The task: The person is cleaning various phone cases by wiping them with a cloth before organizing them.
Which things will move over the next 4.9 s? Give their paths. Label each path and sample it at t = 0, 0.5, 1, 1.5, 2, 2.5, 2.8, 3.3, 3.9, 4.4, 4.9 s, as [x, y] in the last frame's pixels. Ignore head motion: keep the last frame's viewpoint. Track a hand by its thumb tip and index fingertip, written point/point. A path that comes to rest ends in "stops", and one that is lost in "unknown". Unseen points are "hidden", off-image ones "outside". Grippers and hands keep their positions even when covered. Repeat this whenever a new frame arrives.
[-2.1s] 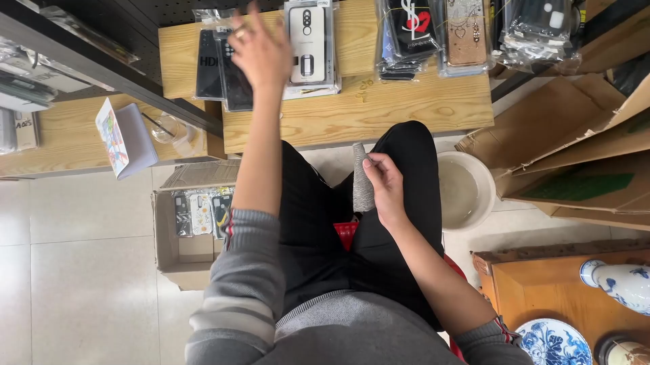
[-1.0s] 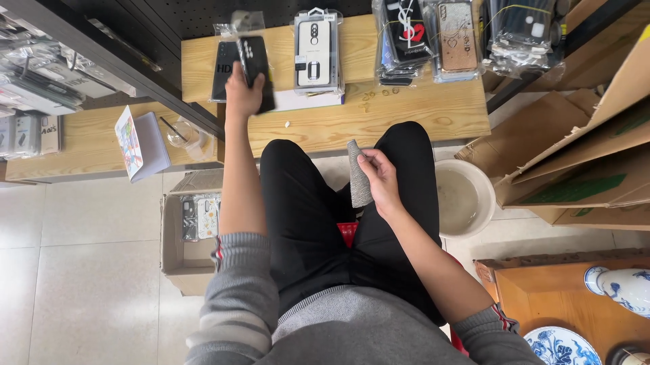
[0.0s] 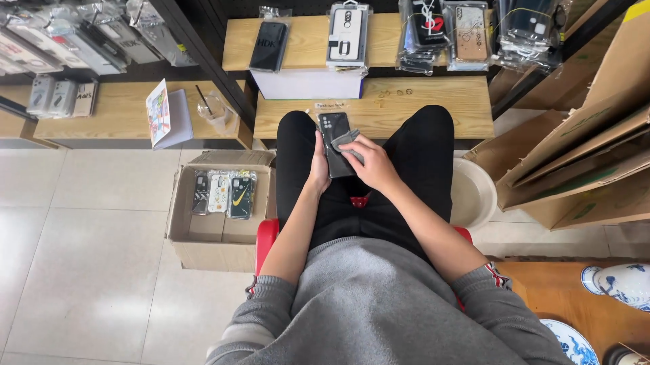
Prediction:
black phone case in clear plastic bag: [337, 142] [344, 149] [344, 150] [332, 137] [349, 154] [343, 151] [349, 156] [344, 150] [347, 158] [340, 139] [349, 152]
gray cleaning cloth: [346, 142] [358, 132] [362, 128] [341, 146] [366, 128] [349, 146] [362, 130] [353, 140] [357, 137] [338, 150] [364, 133]
left hand: [319, 127]/[342, 127] [329, 129]/[349, 135] [335, 129]/[353, 135] [317, 125]/[342, 129] [345, 130]/[359, 138] [333, 134]/[351, 144] [343, 137]/[358, 149] [336, 132]/[354, 141] [346, 134]/[361, 144] [322, 126]/[350, 135] [340, 129]/[355, 139]
right hand: [343, 153]/[340, 150] [354, 138]/[349, 133] [359, 132]/[356, 127] [340, 152]/[334, 151] [364, 134]/[360, 129] [344, 146]/[341, 143] [356, 135]/[353, 131] [347, 143]/[345, 140] [351, 140]/[349, 137] [333, 157]/[332, 156] [357, 135]/[356, 132]

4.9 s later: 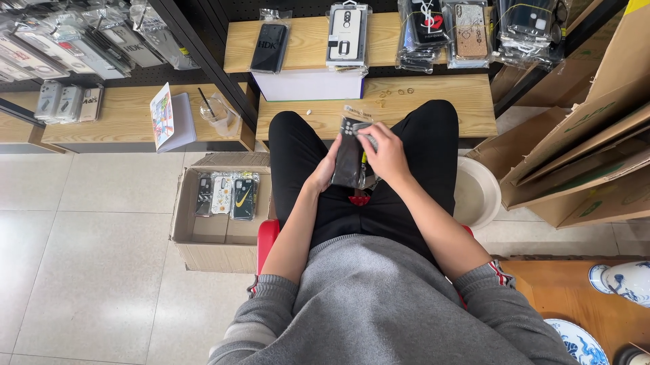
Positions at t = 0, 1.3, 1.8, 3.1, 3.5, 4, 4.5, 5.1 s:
black phone case in clear plastic bag: [350, 153] [347, 150] [332, 141] [347, 148] [348, 150] [339, 143] [344, 145] [345, 145]
gray cleaning cloth: [366, 134] [363, 132] [352, 141] [361, 133] [361, 133] [346, 144] stops
left hand: [341, 130]/[357, 141] [346, 120]/[349, 132] [315, 125]/[333, 125] [338, 128]/[351, 130] [342, 129]/[348, 133] [325, 130]/[342, 127] [335, 131]/[355, 137] [338, 131]/[354, 140]
right hand: [358, 136]/[358, 133] [359, 134]/[358, 133] [349, 147]/[347, 144] [355, 136]/[354, 134] [356, 138]/[355, 135] [343, 153]/[341, 151] [343, 148]/[341, 147] [339, 149]/[341, 147]

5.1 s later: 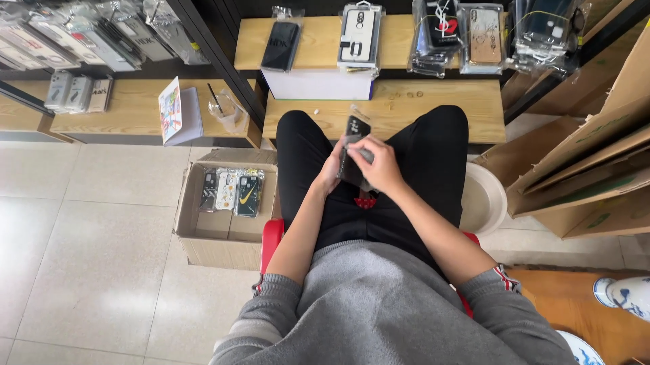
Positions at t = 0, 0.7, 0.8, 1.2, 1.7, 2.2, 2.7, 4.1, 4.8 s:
black phone case in clear plastic bag: [353, 147] [350, 143] [343, 139] [359, 152] [353, 148] [342, 141] [356, 151] [350, 144] [359, 150]
gray cleaning cloth: [355, 146] [353, 148] [349, 148] [378, 130] [362, 139] [354, 147] [382, 128] [371, 136] [377, 132]
left hand: [347, 133]/[363, 142] [341, 133]/[356, 138] [333, 128]/[349, 131] [353, 132]/[361, 137] [344, 130]/[359, 137] [326, 129]/[342, 132] [343, 134]/[359, 140] [334, 130]/[351, 135] [358, 138]/[361, 132]
right hand: [348, 150]/[350, 149] [348, 156]/[349, 155] [345, 156]/[344, 155] [373, 134]/[373, 132] [356, 146]/[356, 144] [351, 155]/[349, 154] [375, 131]/[377, 129] [368, 138]/[366, 136] [370, 134]/[372, 132]

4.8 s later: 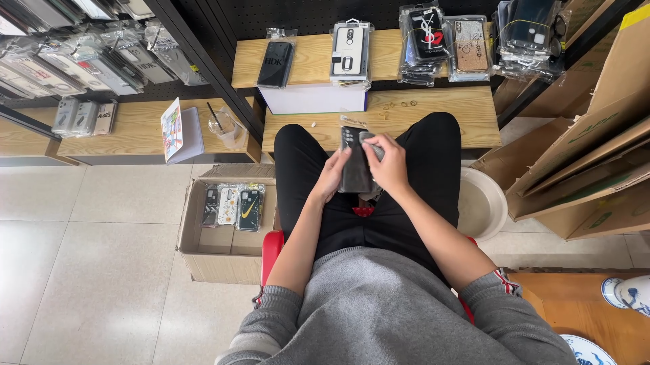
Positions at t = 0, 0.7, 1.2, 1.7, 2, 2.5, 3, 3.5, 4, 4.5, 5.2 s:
black phone case in clear plastic bag: [354, 160] [363, 163] [353, 155] [348, 152] [329, 144] [350, 153] [324, 143] [354, 158] [338, 151] [350, 159] [351, 163]
gray cleaning cloth: [370, 142] [379, 139] [362, 149] [361, 148] [353, 157] [368, 142] [358, 157] [370, 142] [344, 161] [360, 137] [367, 136]
left hand: [352, 148]/[355, 142] [367, 170]/[369, 155] [354, 155]/[356, 145] [349, 150]/[350, 142] [324, 145]/[317, 136] [345, 148]/[344, 136] [319, 141]/[310, 133] [350, 148]/[349, 141] [322, 142]/[344, 141] [338, 143]/[355, 147] [341, 150]/[361, 156]
right hand: [363, 144]/[365, 142] [375, 138]/[376, 137] [355, 153]/[355, 150] [357, 153]/[356, 150] [352, 164]/[350, 162] [365, 146]/[362, 143] [355, 163]/[353, 161] [365, 146]/[364, 143] [341, 170]/[339, 170] [357, 150]/[353, 133] [360, 149]/[357, 144]

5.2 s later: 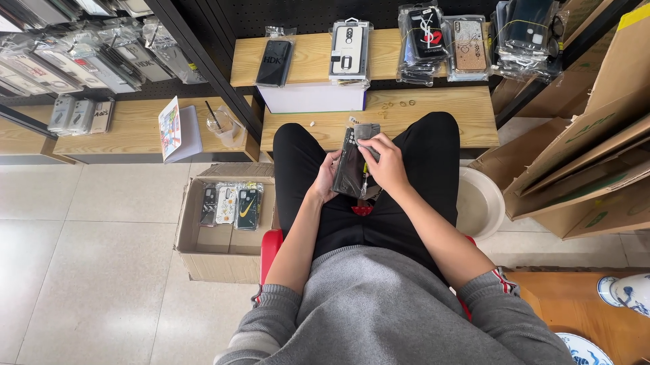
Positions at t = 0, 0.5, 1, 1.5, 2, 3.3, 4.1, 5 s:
black phone case in clear plastic bag: [350, 162] [339, 147] [349, 153] [354, 164] [338, 143] [336, 141] [343, 142] [334, 144]
gray cleaning cloth: [367, 135] [339, 152] [355, 145] [371, 139] [341, 150] [327, 163] [329, 153] [329, 152]
left hand: [341, 149]/[360, 155] [324, 151]/[343, 150] [341, 146]/[356, 147] [354, 151]/[363, 151] [326, 144]/[342, 141] [318, 149]/[330, 145] [316, 146]/[333, 142] [318, 140]/[337, 140]
right hand: [359, 148]/[357, 143] [339, 168]/[336, 166] [347, 156]/[346, 153] [364, 140]/[364, 138] [338, 167]/[334, 148] [333, 176]/[321, 168] [338, 168]/[326, 157] [338, 167]/[326, 158]

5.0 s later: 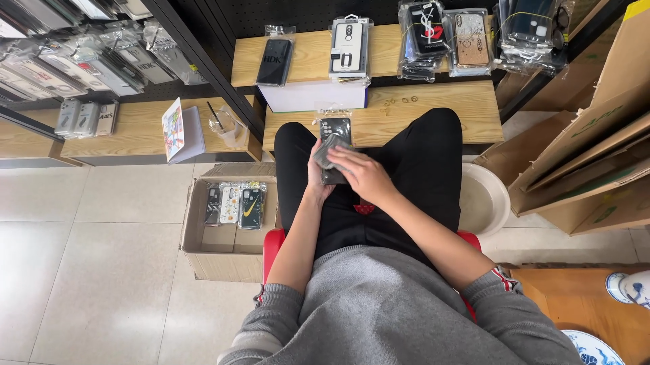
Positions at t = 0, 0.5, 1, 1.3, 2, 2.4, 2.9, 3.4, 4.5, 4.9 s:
black phone case in clear plastic bag: [335, 144] [343, 156] [353, 157] [340, 149] [347, 153] [360, 163] [358, 156] [346, 145] [350, 161] [329, 136]
gray cleaning cloth: [330, 152] [346, 137] [362, 126] [347, 136] [351, 136] [366, 127] [367, 123] [341, 136] [355, 125] [326, 150]
left hand: [319, 140]/[339, 140] [334, 141]/[344, 141] [347, 147]/[350, 142] [331, 140]/[335, 137] [341, 142]/[342, 135] [368, 155]/[369, 146] [359, 142]/[355, 142] [338, 134]/[355, 136] [353, 143]/[359, 136] [327, 138]/[332, 132]
right hand: [339, 167]/[327, 158] [353, 151]/[344, 141] [368, 137]/[360, 123] [353, 147]/[346, 137] [356, 148]/[350, 137] [367, 139]/[361, 126] [370, 135]/[368, 124] [344, 154]/[338, 141] [358, 142]/[351, 127] [335, 166]/[324, 155]

